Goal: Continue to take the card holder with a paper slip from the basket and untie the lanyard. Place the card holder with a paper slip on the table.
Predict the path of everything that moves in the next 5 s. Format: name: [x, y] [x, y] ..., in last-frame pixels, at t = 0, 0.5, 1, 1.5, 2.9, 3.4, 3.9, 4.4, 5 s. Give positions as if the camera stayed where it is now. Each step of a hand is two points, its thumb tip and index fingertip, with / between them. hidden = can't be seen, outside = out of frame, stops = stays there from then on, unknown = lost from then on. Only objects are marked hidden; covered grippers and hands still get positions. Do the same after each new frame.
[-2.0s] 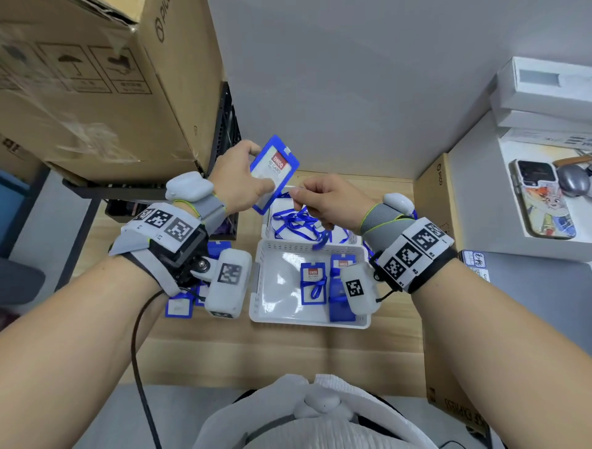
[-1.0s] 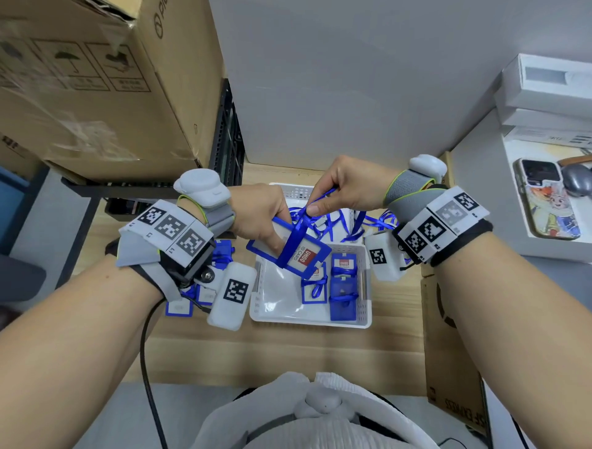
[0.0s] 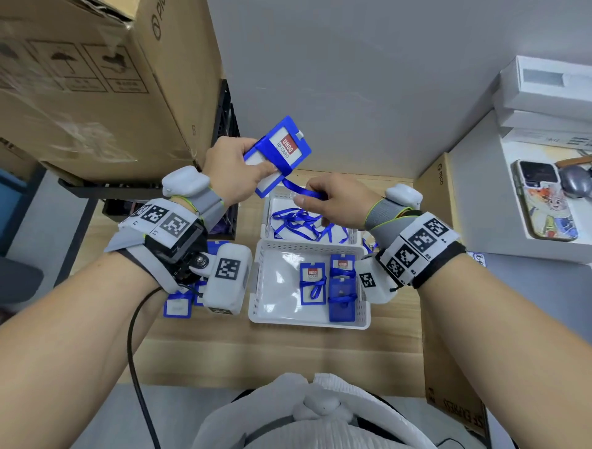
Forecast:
blue card holder with lanyard: [277, 156] [291, 156] [298, 224] [283, 147] [291, 171] [291, 185] [291, 193] [263, 225] [199, 273]
left hand: [276, 160]/[269, 151] [291, 163]/[287, 156] [289, 225]/[283, 225] [287, 157]/[268, 149] [289, 180]/[299, 177] [303, 193]/[291, 188] [307, 200]/[293, 197] [273, 233]/[273, 223] [202, 289]/[200, 276]
right hand: [294, 200]/[318, 207] [292, 186]/[286, 202] [297, 169]/[309, 189] [299, 177]/[301, 204] [303, 181]/[305, 183] [303, 183]/[291, 179] [303, 182]/[307, 183] [270, 202]/[281, 192] [212, 259]/[222, 250]

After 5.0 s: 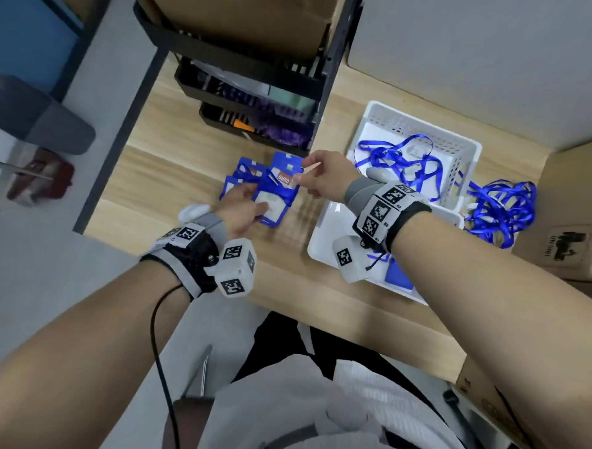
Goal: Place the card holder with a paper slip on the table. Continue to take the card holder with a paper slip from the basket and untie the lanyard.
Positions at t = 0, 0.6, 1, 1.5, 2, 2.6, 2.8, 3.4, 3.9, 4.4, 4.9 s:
blue card holder with lanyard: [277, 190] [254, 204] [313, 236] stops
blue card holder with paper slip: [383, 236] [383, 236] [383, 236] [383, 236] [378, 233] [482, 141] [495, 133] [513, 110] [500, 103] [455, 158] [439, 157]
blue lanyard with white clip: [389, 244] [389, 244] [389, 244] [389, 244] [383, 238] [504, 150] [516, 145] [531, 104] [523, 99] [479, 160] [483, 157]
left hand: [267, 207]/[266, 191] [250, 219]/[250, 203] [273, 194]/[277, 186] [358, 206]/[366, 204] [375, 209]/[368, 198] [483, 115]/[492, 113] [499, 102]/[507, 104] [506, 129]/[515, 113] [512, 106]/[493, 100] [457, 169]/[470, 123] [441, 168]/[459, 122]
right hand: [290, 177]/[301, 170] [282, 199]/[283, 199] [308, 183]/[304, 184] [393, 229]/[402, 218] [389, 217]/[393, 216] [465, 172]/[507, 114] [478, 154]/[523, 113] [509, 119]/[529, 130] [504, 118]/[511, 114] [557, 114]/[570, 106] [486, 127]/[488, 125]

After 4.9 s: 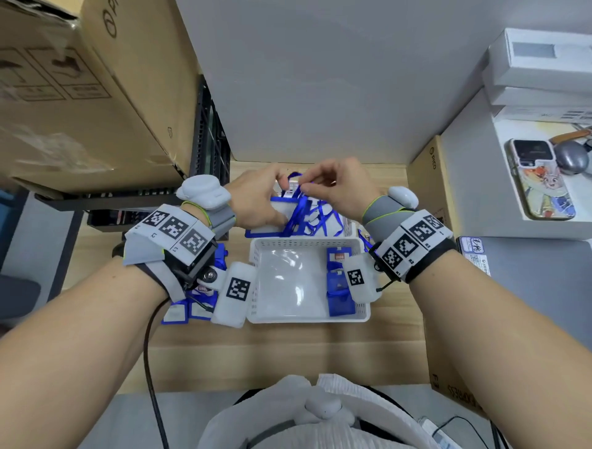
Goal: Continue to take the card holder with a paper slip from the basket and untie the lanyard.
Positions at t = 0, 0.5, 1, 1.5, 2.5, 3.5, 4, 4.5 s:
blue card holder with paper slip: [280, 216] [281, 211] [271, 205] [255, 205] [267, 189] [252, 209] [284, 221] [299, 220]
blue lanyard with white clip: [298, 209] [307, 208] [318, 212] [299, 227] [324, 227] [336, 228] [412, 189] [396, 208]
left hand: [289, 221]/[285, 189] [290, 216]/[306, 195] [278, 206]/[281, 196] [275, 204]/[277, 197] [295, 179]/[271, 186] [286, 190]/[284, 175] [316, 208]/[311, 194] [330, 209]/[325, 200]
right hand: [303, 186]/[302, 185] [299, 179]/[289, 187] [318, 221]/[315, 194] [296, 198]/[302, 209] [300, 155]/[318, 185] [325, 159]/[319, 173] [399, 109]/[405, 110] [388, 162]/[394, 167]

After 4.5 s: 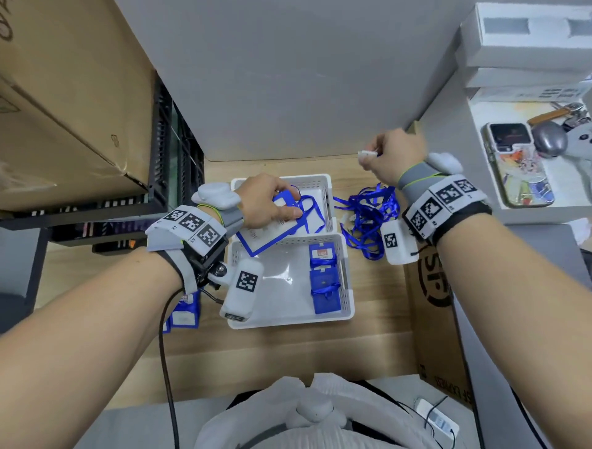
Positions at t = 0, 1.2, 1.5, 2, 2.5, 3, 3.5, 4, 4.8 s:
blue card holder with paper slip: [270, 224] [261, 232] [254, 230] [249, 226] [257, 209] [252, 194] [245, 201] [241, 205] [232, 205]
blue lanyard with white clip: [310, 211] [310, 211] [310, 211] [284, 206] [292, 192] [316, 195] [313, 215] [303, 221] [298, 222]
left hand: [302, 210]/[297, 200] [275, 219]/[270, 222] [268, 217]/[264, 219] [261, 211]/[259, 215] [270, 194]/[265, 199] [264, 173]/[263, 183] [264, 182]/[265, 184] [261, 187]/[264, 188] [249, 187]/[253, 189]
right hand: [361, 156]/[367, 161] [320, 191]/[313, 194] [297, 209]/[291, 201] [293, 203]/[289, 199] [279, 163]/[279, 160] [276, 143]/[286, 153] [273, 173]/[276, 171] [268, 179]/[267, 173] [263, 187]/[264, 183]

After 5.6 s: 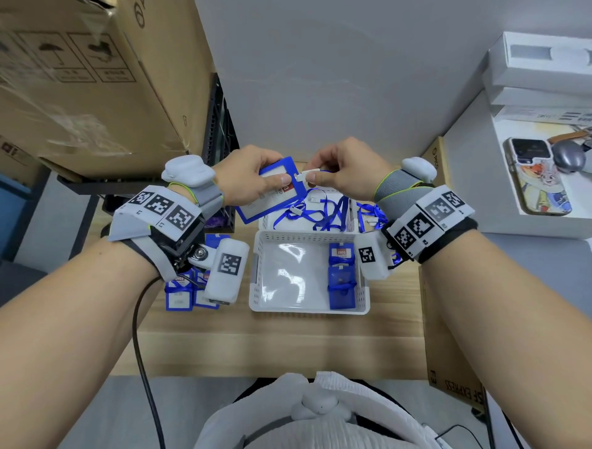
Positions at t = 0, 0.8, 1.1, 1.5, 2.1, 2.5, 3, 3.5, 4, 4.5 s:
blue card holder with paper slip: [271, 190] [264, 205] [266, 206] [267, 211] [286, 195] [287, 176] [282, 163] [286, 151] [275, 183] [287, 141]
blue lanyard with white clip: [335, 206] [333, 205] [334, 204] [332, 203] [347, 204] [347, 201] [312, 205] [318, 226] [307, 194] [289, 147]
left hand: [290, 175]/[291, 176] [300, 181]/[293, 188] [301, 175]/[297, 186] [301, 176]/[295, 189] [301, 190]/[301, 186] [293, 158]/[299, 170] [286, 146]/[291, 148] [291, 153]/[290, 144] [271, 184]/[275, 173] [290, 149]/[283, 138]
right hand: [304, 175]/[307, 178] [308, 166]/[314, 181] [307, 164]/[315, 179] [306, 163]/[311, 174] [309, 169]/[317, 177] [321, 137]/[323, 148] [296, 180]/[297, 196] [291, 156]/[289, 186] [296, 171]/[304, 189] [303, 168]/[302, 186]

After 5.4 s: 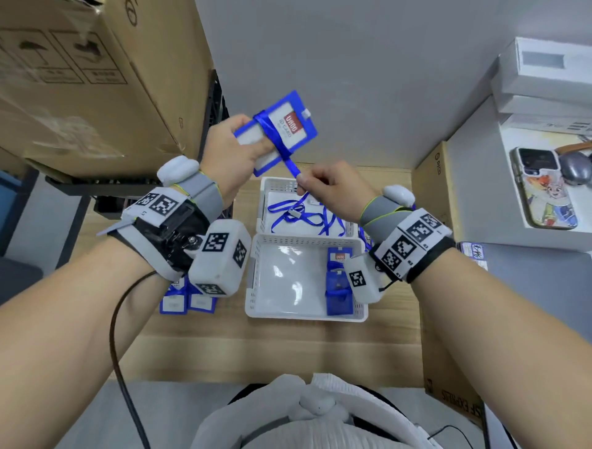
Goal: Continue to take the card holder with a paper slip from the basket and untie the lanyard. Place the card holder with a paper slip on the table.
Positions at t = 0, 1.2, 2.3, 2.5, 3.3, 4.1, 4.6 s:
blue card holder with paper slip: [275, 133] [287, 164] [288, 188] [287, 193] [225, 246] [231, 292] [231, 292]
blue lanyard with white clip: [278, 145] [294, 156] [290, 187] [288, 192] [227, 245] [232, 290] [232, 290]
left hand: [277, 142]/[262, 137] [288, 163]/[286, 158] [287, 181]/[272, 178] [287, 187]/[274, 186] [210, 263]/[205, 255] [214, 297]/[210, 287] [232, 269]/[231, 261]
right hand: [299, 175]/[301, 195] [286, 172]/[298, 154] [301, 184]/[307, 185] [299, 182]/[310, 172] [238, 239]/[237, 236] [238, 276]/[241, 267] [260, 245]/[259, 250]

